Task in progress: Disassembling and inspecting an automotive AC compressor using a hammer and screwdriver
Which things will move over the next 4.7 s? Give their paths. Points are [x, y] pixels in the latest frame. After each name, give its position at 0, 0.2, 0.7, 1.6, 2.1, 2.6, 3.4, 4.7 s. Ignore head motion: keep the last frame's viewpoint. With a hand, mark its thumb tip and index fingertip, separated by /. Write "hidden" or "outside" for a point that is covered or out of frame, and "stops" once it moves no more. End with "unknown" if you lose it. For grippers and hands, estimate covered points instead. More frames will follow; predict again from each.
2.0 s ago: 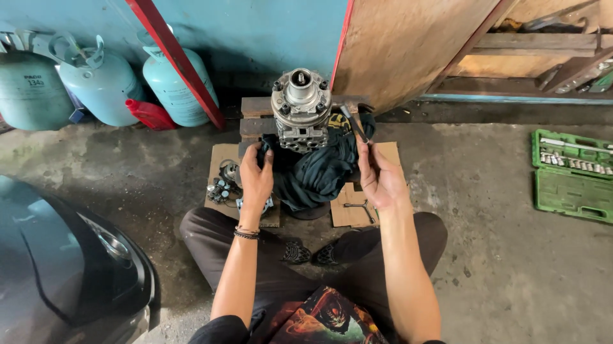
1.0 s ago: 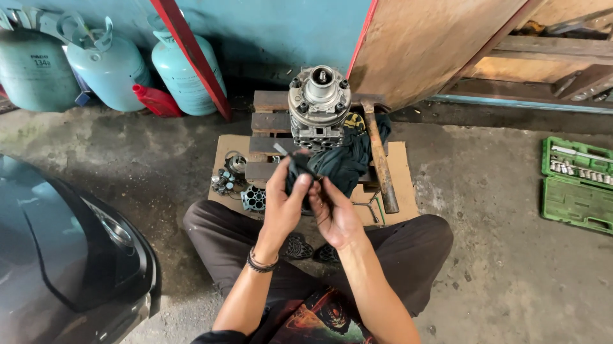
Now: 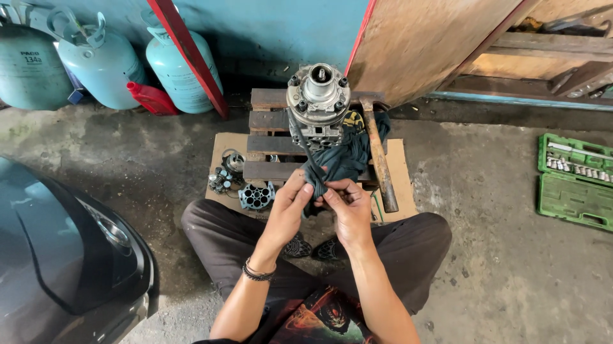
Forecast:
long dark metal bolt: [306, 151] [302, 146] [299, 144] [307, 152] [303, 181] [324, 170] [313, 194] [323, 196]
left hand: [309, 180]/[324, 181] [317, 184]/[328, 187] [316, 187]/[327, 186] [318, 181]/[329, 186] [291, 163]/[304, 171] [334, 198]/[341, 203] [293, 167]/[304, 173] [300, 171]/[312, 175]
right hand: [325, 191]/[327, 187] [327, 190]/[329, 185] [321, 193]/[325, 189] [324, 202]/[326, 197] [320, 225]/[323, 222] [345, 201]/[343, 201] [332, 225]/[335, 222] [341, 212]/[333, 214]

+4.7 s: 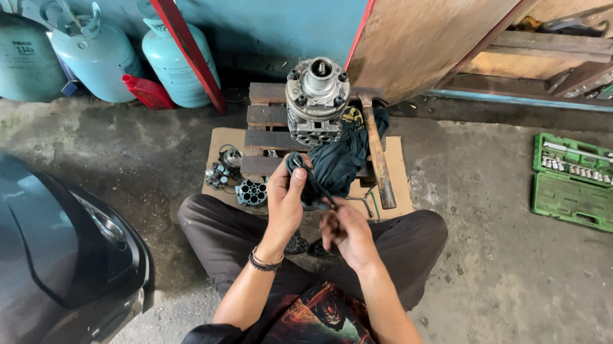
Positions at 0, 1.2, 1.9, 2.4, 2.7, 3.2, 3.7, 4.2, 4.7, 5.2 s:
long dark metal bolt: [322, 191] [325, 193] [324, 192] [325, 202] [325, 196] [330, 197] [337, 196] [336, 195] [334, 207] [353, 196]
dark teal rag with yellow print: [336, 161] [339, 159] [339, 159] [339, 159] [339, 159] [339, 160] [341, 160] [339, 158] [341, 159] [321, 168]
left hand: [299, 166]/[311, 170] [304, 170]/[315, 174] [302, 170]/[315, 173] [301, 170]/[317, 173] [298, 167]/[312, 170] [306, 171]/[317, 176] [307, 172]/[319, 177] [309, 174]/[320, 179] [311, 176]/[323, 180] [237, 135]/[246, 134]
right hand: [340, 207]/[332, 210] [348, 205]/[338, 211] [344, 207]/[338, 214] [343, 214]/[358, 236] [351, 206]/[336, 222] [352, 210]/[352, 230] [350, 210]/[345, 216] [347, 213]/[345, 210] [352, 215]/[361, 233] [376, 210]/[371, 228]

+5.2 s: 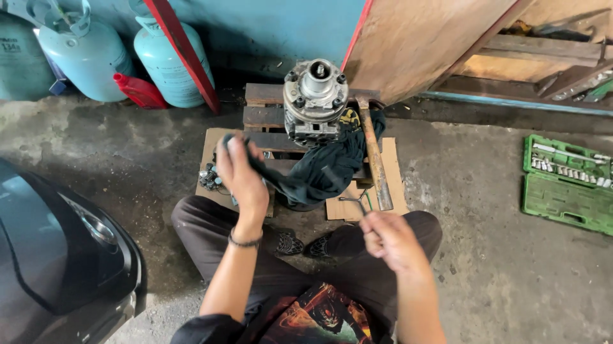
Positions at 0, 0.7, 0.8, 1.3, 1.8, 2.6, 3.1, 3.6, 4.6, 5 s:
long dark metal bolt: [351, 198] [362, 47] [346, 37] [332, 28] [319, 49] [317, 60] [314, 62] hidden hidden hidden
brown cardboard sheet: [369, 185] [369, 185] [369, 185] [369, 185] [369, 185] [369, 185] [369, 185] [369, 185] [377, 172] [356, 176]
left hand: [236, 137]/[245, 136] [283, 133]/[269, 119] [282, 133]/[269, 120] [280, 132]/[269, 121] [281, 133]/[271, 122] [284, 133]/[274, 124] [284, 134]/[273, 123] [255, 131]/[259, 127] [392, 232]/[382, 229] [369, 232]/[368, 222]
right hand: [373, 211]/[369, 229] [389, 48]/[396, 39] [372, 31]/[377, 23] [344, 19]/[345, 10] [324, 53]/[317, 49] [321, 62]/[321, 57] [339, 37]/[341, 37] [452, 140]/[442, 150] [404, 193]/[398, 196] [372, 210]/[378, 213]

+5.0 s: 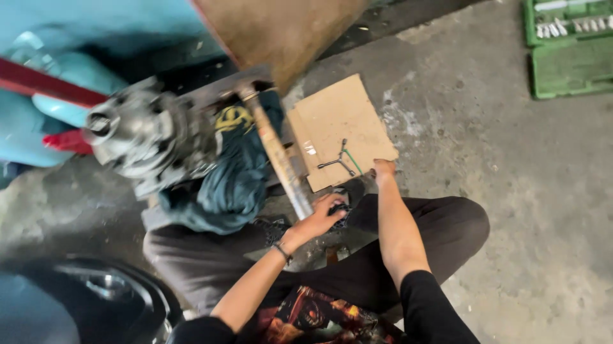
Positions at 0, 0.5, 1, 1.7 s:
green hex key: [353, 161] [342, 160] [353, 144] [352, 146]
left hand: [345, 212]/[344, 199] [329, 193]/[326, 181] [325, 190]/[321, 181] [309, 202]/[307, 193]
right hand: [373, 159]/[381, 159] [342, 181]/[344, 175] [336, 172]/[347, 164] [341, 170]/[347, 160]

